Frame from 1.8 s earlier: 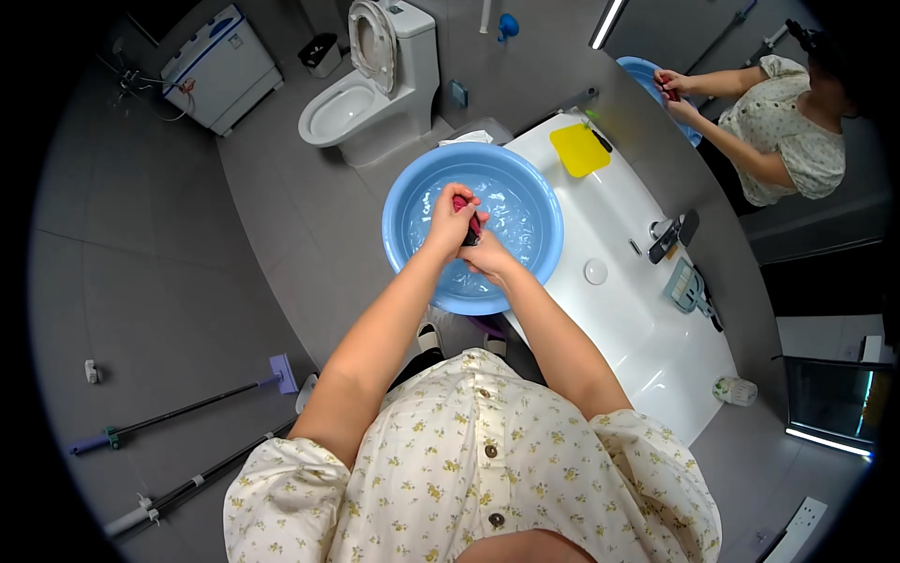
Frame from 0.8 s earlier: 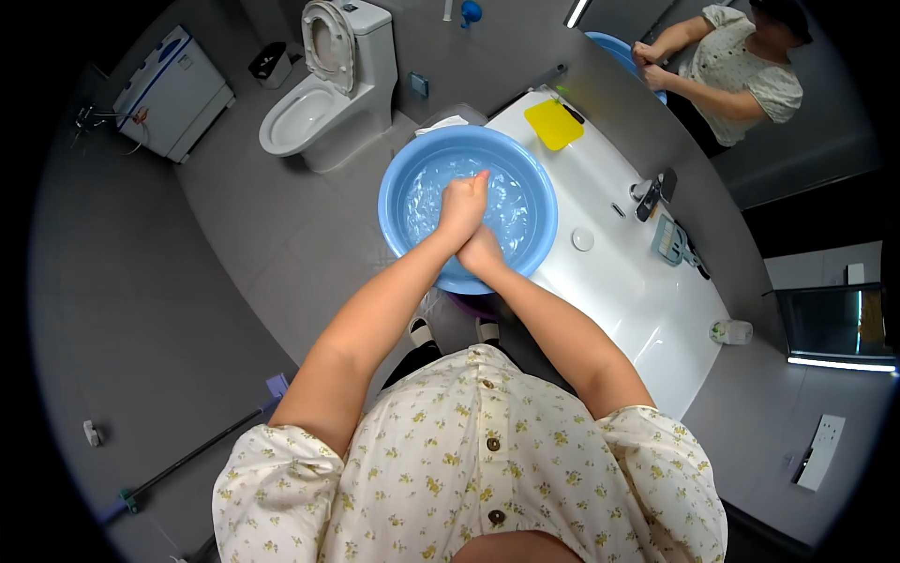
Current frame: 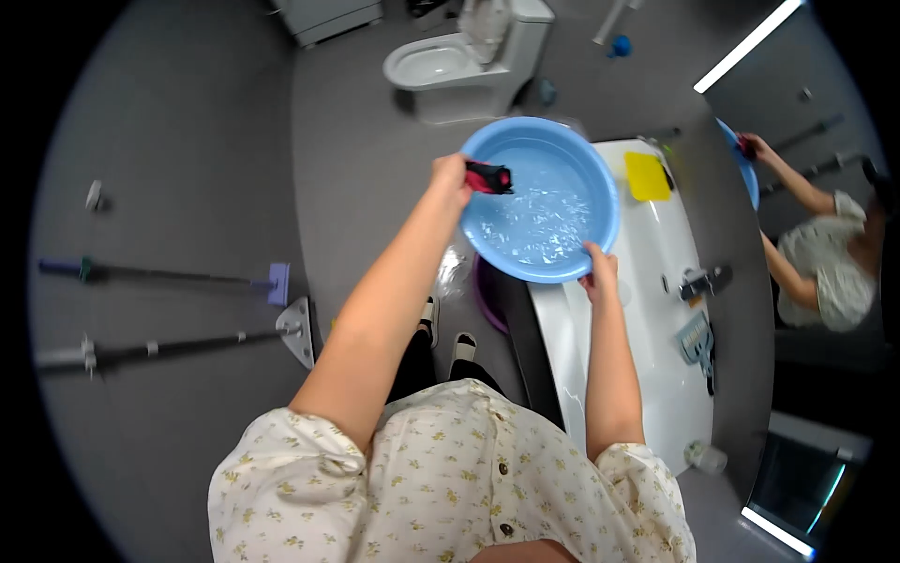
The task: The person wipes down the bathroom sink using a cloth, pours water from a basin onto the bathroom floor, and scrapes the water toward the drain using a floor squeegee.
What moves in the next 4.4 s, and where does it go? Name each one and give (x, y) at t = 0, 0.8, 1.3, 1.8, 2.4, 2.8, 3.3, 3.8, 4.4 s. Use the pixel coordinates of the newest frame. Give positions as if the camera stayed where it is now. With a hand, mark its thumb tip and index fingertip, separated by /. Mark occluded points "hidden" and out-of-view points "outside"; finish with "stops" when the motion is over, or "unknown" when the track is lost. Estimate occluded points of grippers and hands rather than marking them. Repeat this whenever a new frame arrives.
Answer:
blue plastic basin: (539, 200) (379, 307) (387, 346) (402, 317) (399, 365) (379, 415) (369, 410) (382, 433) (375, 360)
red and black cloth: (488, 177) (331, 336) (322, 382) (320, 405) (318, 429) (317, 443) (341, 462) (347, 473) (342, 461)
yellow hand scraper: hidden (320, 344) (320, 344) (331, 337) (328, 399) (308, 438) (333, 455) (338, 466) (334, 454)
left hand: (468, 155)/(474, 158) (306, 327)/(308, 307) (308, 362)/(314, 359) (339, 333)/(335, 329) (336, 402)/(332, 398) (317, 441)/(313, 439) (339, 459)/(337, 460) (344, 471)/(343, 471) (339, 458)/(339, 459)
right hand: (580, 250)/(585, 250) (449, 339)/(453, 317) (416, 359)/(417, 348) (422, 325)/(425, 314) (425, 364)/(424, 358) (405, 414)/(405, 412) (395, 408)/(395, 404) (404, 430)/(406, 428) (398, 377)/(400, 372)

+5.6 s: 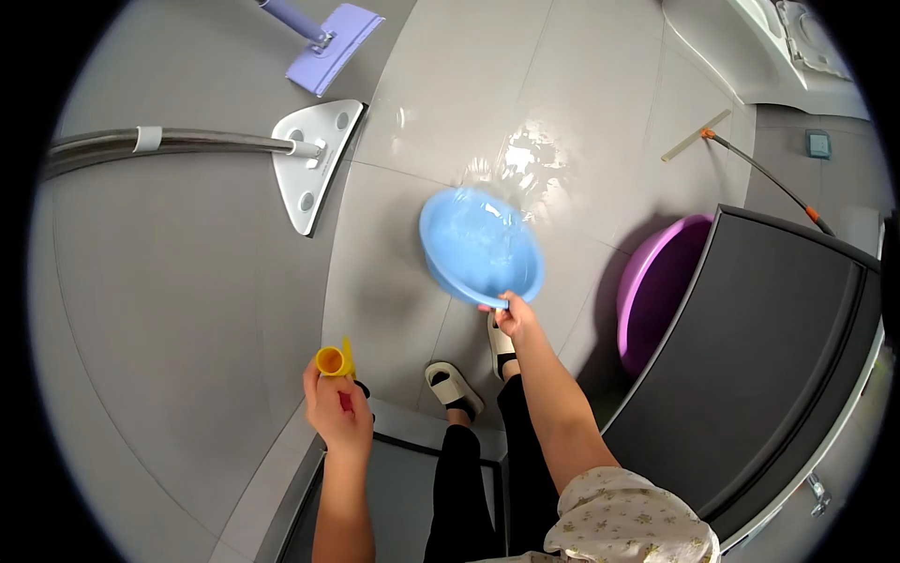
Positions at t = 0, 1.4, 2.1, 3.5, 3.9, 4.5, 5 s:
blue plastic basin: (481, 249) (510, 227) (559, 275) (788, 468) stops
red and black cloth: (347, 401) (391, 367) hidden hidden hidden (768, 482) (768, 482)
yellow hand scraper: (336, 362) (415, 324) hidden hidden outside outside outside
left hand: (346, 381)/(344, 386) (412, 353)/(407, 367) unknown
right hand: (499, 293)/(498, 296) (570, 237)/(564, 241) (659, 393)/(690, 362) unknown

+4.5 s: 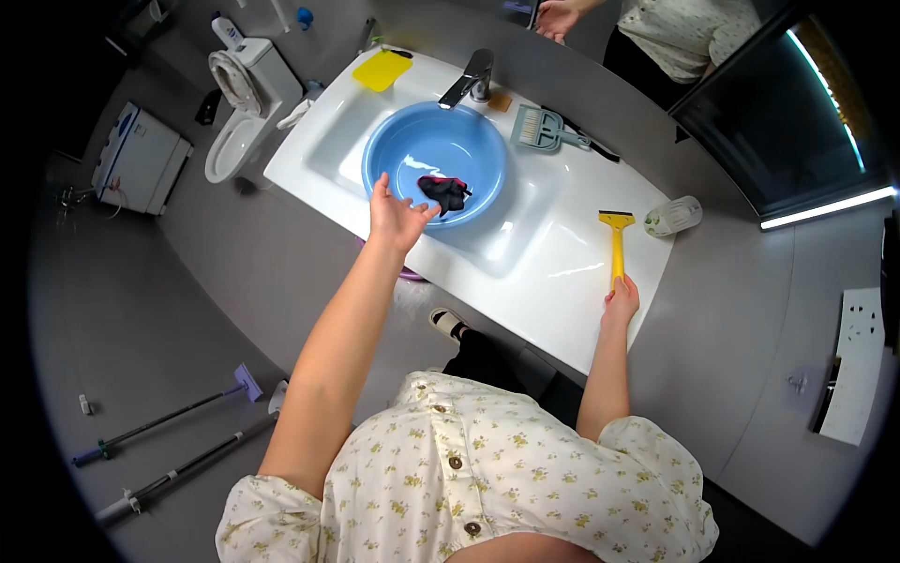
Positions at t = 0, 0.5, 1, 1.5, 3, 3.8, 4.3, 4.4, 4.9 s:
gray and orange floor squeegee: (295, 175) (295, 175) (295, 175) (295, 175) (252, 254) (351, 409) (407, 429) (410, 429) (355, 390)
left hand: (384, 174)/(396, 192) (270, 275)/(299, 258) (230, 328)/(245, 312) (190, 230)/(203, 225) (204, 368)/(213, 358) (306, 444)/(316, 437) (365, 447)/(376, 449) (365, 444)/(378, 445) (302, 395)/(312, 399)
right hand: (615, 279)/(619, 275) (487, 250)/(488, 249) (318, 263)/(319, 262) (289, 78)/(296, 69) (199, 284)/(200, 281) (271, 467)/(288, 468) (319, 471)/(336, 477) (321, 459)/(340, 467) (249, 395)/(253, 399)

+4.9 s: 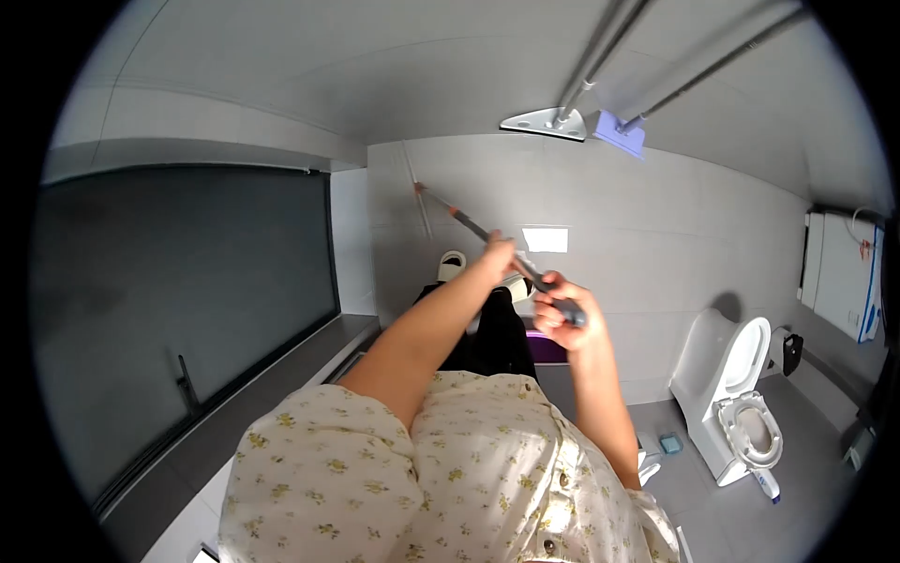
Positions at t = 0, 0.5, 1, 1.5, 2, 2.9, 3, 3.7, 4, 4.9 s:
gray and orange floor squeegee: (478, 231) (647, 276) (561, 273) (558, 298) (693, 366) (503, 370) (461, 369) (472, 353) (602, 334) (708, 363)
left hand: (514, 244)/(505, 231) (657, 310)/(648, 290) (569, 314)/(565, 292) (560, 320)/(561, 307) (669, 390)/(673, 373) (543, 413)/(537, 402) (505, 408)/(500, 400) (505, 378)/(528, 371) (687, 347)/(697, 329) (757, 336)/(767, 330)
right hand: (557, 294)/(552, 279) (682, 386)/(684, 369) (602, 427)/(600, 399) (608, 389)/(606, 367) (679, 445)/(686, 422) (476, 346)/(475, 346) (444, 344)/(441, 344) (494, 313)/(498, 305) (627, 286)/(629, 284) (699, 324)/(699, 319)

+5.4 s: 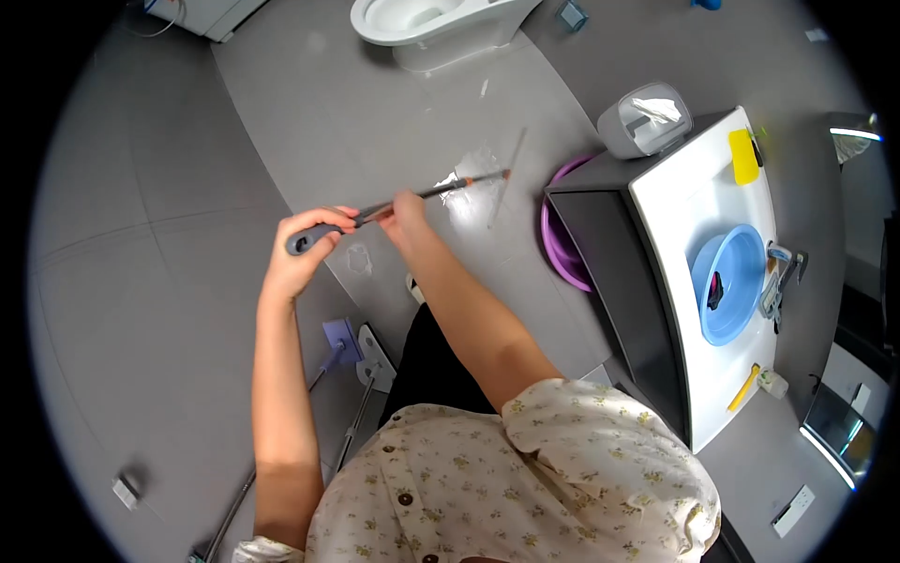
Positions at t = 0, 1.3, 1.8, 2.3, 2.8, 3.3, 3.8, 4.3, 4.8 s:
gray and orange floor squeegee: (440, 190) (512, 56) (528, 33) (514, 58) (448, 100) (380, 146) (386, 159) (380, 181) (400, 233)
left hand: (333, 239)/(349, 230) (459, 100)/(471, 85) (519, 64)/(515, 56) (506, 110)/(497, 97) (411, 175)/(408, 163) (331, 246)/(325, 236) (357, 274)/(351, 264) (366, 300)/(361, 286) (292, 250)/(286, 252)
right hand: (401, 190)/(392, 195) (478, 88)/(478, 90) (510, 59)/(509, 63) (503, 90)/(506, 92) (442, 131)/(446, 132) (378, 176)/(389, 173) (386, 191)/(396, 185) (389, 193)/(388, 196) (378, 221)/(365, 222)

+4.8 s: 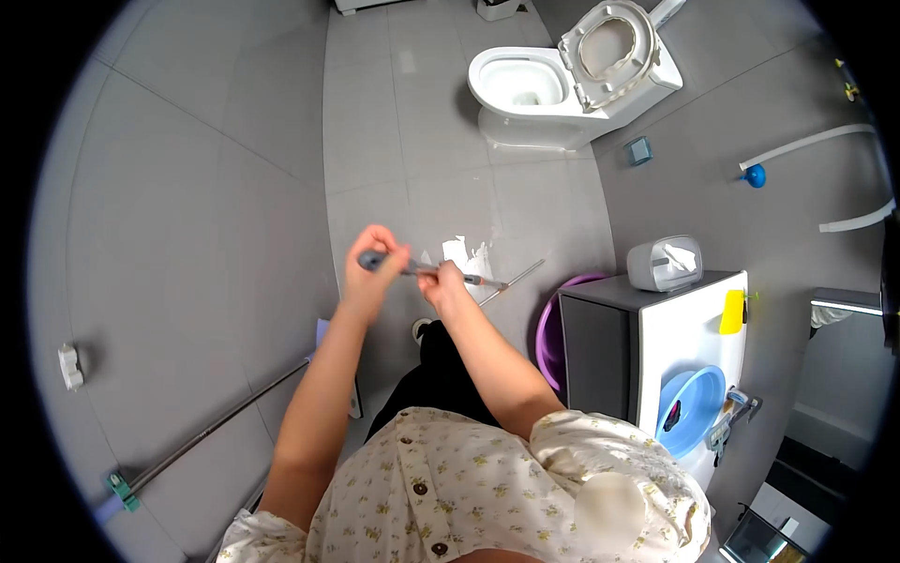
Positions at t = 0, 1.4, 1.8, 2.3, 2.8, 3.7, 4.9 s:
gray and orange floor squeegee: (468, 279) (443, 105) (512, 234) (468, 226) (416, 117) (379, 122) (445, 98)
left hand: (401, 250)/(393, 249) (416, 100)/(429, 81) (450, 233)/(463, 223) (395, 196)/(407, 189) (340, 101)/(354, 82) (393, 115)/(395, 121) (454, 79)/(450, 89)
right hand: (437, 259)/(424, 254) (419, 131)/(416, 134) (486, 237)/(481, 239) (442, 224)/(434, 222) (389, 127)/(380, 130) (407, 95)/(413, 100) outside

